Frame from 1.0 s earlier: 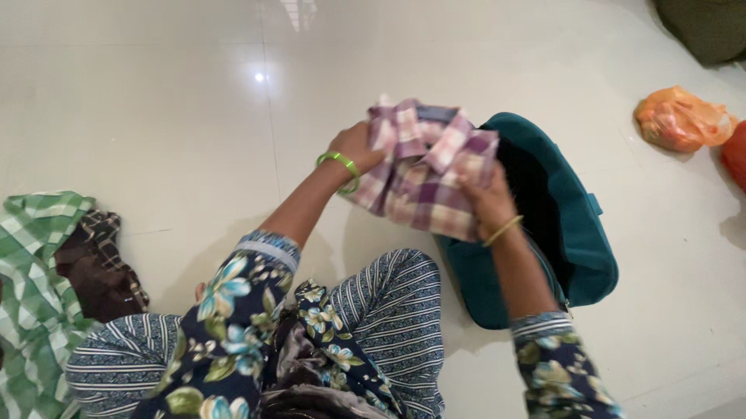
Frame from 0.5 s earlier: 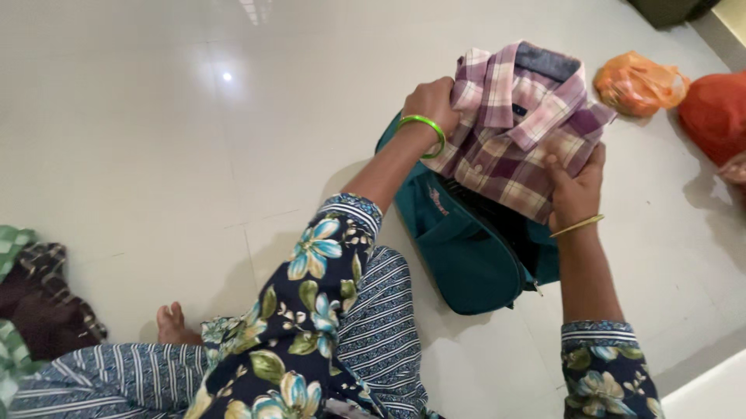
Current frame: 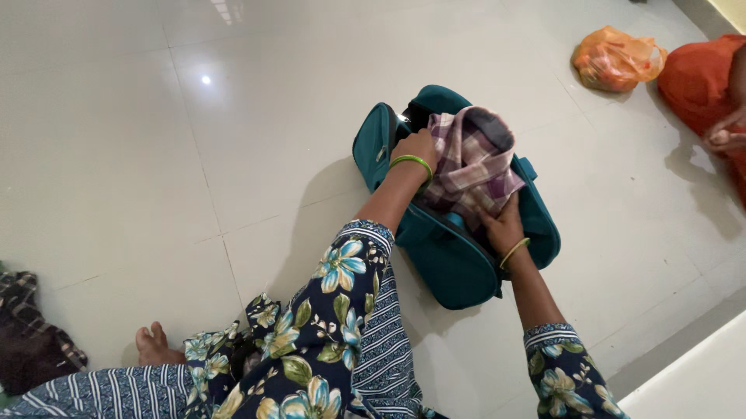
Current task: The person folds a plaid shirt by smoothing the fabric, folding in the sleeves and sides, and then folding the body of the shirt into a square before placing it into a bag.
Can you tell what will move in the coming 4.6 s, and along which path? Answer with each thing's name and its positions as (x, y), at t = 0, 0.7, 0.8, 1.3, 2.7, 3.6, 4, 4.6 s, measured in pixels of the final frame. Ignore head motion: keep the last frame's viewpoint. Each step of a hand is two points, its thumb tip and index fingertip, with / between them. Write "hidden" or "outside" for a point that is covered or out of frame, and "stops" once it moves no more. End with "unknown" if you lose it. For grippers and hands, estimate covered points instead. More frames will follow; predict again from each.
purple plaid shirt: (472, 165) (462, 178) (465, 180) (455, 179) (455, 181) (456, 176) (472, 171) (452, 172)
teal duffel bag: (457, 204) (457, 204) (457, 204) (455, 193) (460, 189) (467, 193) stops
left hand: (429, 149)/(423, 141) (419, 167)/(418, 140) (429, 172)/(429, 144) (460, 254)/(443, 228) (419, 238)/(431, 232) (339, 311)/(359, 269) (277, 372)/(289, 323) (225, 385)/(224, 358)
right hand: (477, 207)/(503, 177) (474, 219)/(473, 215) (475, 223)/(476, 219) (478, 215)/(482, 205) (424, 203)/(417, 165) (446, 200)/(443, 146) (481, 214)/(483, 176) (457, 197)/(461, 173)

